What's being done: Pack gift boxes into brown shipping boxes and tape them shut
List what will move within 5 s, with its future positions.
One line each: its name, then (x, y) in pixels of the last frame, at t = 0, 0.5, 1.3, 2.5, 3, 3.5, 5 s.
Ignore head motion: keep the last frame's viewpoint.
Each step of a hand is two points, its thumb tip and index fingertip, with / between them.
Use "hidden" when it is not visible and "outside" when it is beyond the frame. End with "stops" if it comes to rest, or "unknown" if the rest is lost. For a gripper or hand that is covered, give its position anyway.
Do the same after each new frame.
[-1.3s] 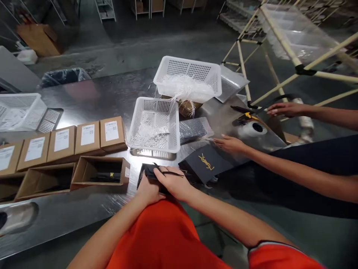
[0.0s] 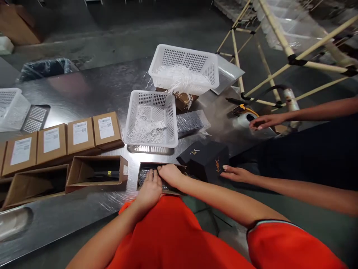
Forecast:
bubble-wrapped gift box: (152, 178) (158, 178) (160, 176) (153, 178) (156, 180) stops
left hand: (162, 189)/(159, 173) (167, 187)/(164, 173) (164, 181)/(151, 170) (131, 183)/(130, 171) (145, 178)/(131, 163) unknown
right hand: (162, 170)/(161, 170) (162, 170)/(161, 169) (179, 170)/(175, 165) (167, 176)/(168, 161) (167, 180)/(169, 161) (168, 179)/(171, 166) (166, 184)/(162, 177)

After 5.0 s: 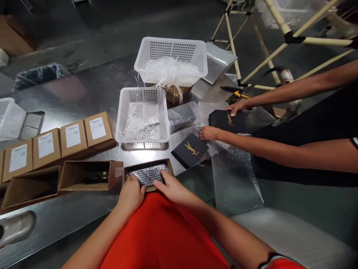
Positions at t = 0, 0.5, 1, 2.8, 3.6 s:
left hand: (142, 184)/(139, 178) (143, 174)/(141, 173) (132, 181)/(132, 179) (138, 181)/(124, 159) (146, 186)/(145, 168)

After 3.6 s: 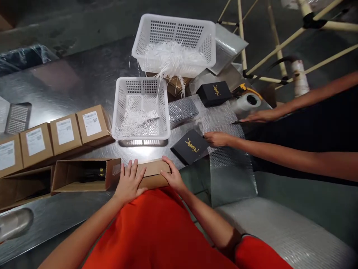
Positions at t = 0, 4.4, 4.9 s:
left hand: (145, 184)/(144, 166) (145, 170)/(138, 160) (141, 170)/(132, 160)
right hand: (161, 169)/(161, 160) (167, 173)/(170, 156) (157, 173)/(164, 158)

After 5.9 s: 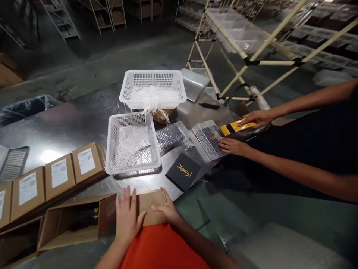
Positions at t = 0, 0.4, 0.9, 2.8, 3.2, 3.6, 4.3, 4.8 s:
brown shipping box: (145, 208) (147, 210) (146, 208) (135, 211) (146, 205) (135, 207) (135, 207) (144, 207)
yellow tape dispenser with clear tape: outside outside outside hidden hidden (152, 202) (158, 200) (163, 199)
open brown shipping box with black item: (77, 222) (77, 222) (77, 222) (77, 222) (77, 222) (77, 222) (40, 246) (40, 243)
left hand: (141, 205)/(133, 188) (148, 200)/(145, 190) (150, 201)/(144, 194) unknown
right hand: (153, 207)/(160, 188) (153, 208)/(161, 188) (153, 205)/(162, 187) (140, 211)/(139, 206) (145, 202)/(141, 192) (156, 213)/(150, 198) (157, 206)/(158, 186) (161, 205)/(161, 190)

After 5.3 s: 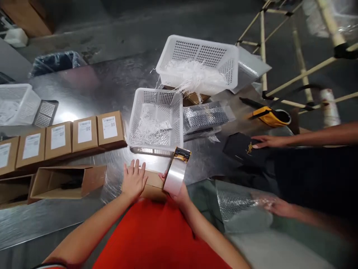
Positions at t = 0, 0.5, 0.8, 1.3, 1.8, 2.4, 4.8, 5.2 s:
brown shipping box: (150, 185) (144, 183) (138, 186) (138, 178) (118, 177) (118, 177) (139, 184) (147, 185)
yellow tape dispenser with clear tape: (173, 181) (165, 178) (155, 188) (158, 189) (140, 189) (139, 186) (137, 190) (167, 194)
left hand: (145, 175)/(144, 162) (146, 175)/(144, 168) (143, 175)/(144, 167) (138, 176)/(130, 161) (129, 172)/(132, 179) (113, 168)/(115, 171) (127, 165)/(130, 166) (130, 164)/(126, 166)

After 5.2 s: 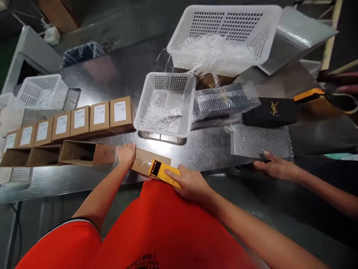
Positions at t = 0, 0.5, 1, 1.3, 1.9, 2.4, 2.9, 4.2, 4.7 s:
brown shipping box: (148, 163) (155, 162) (155, 162) (155, 164) (153, 164) (159, 167) (153, 168) (136, 168) (136, 168)
yellow tape dispenser with clear tape: (166, 173) (166, 175) (199, 180) (206, 188) (182, 174) (181, 189) (193, 211) (151, 199) (157, 193)
left hand: (135, 145)/(133, 147) (138, 146)/(129, 148) (140, 144)/(133, 146) (141, 146)/(135, 147) (140, 148)/(135, 147) (156, 147)/(152, 142) (166, 186)/(176, 171) (146, 177)/(143, 179) (132, 148)/(132, 151)
right hand: (175, 185)/(166, 171) (177, 187)/(166, 172) (208, 191)/(197, 183) (217, 196)/(206, 187) (180, 181)/(179, 176) (178, 192)/(178, 189) (186, 216)/(197, 213) (158, 213)/(155, 201) (165, 207)/(159, 191)

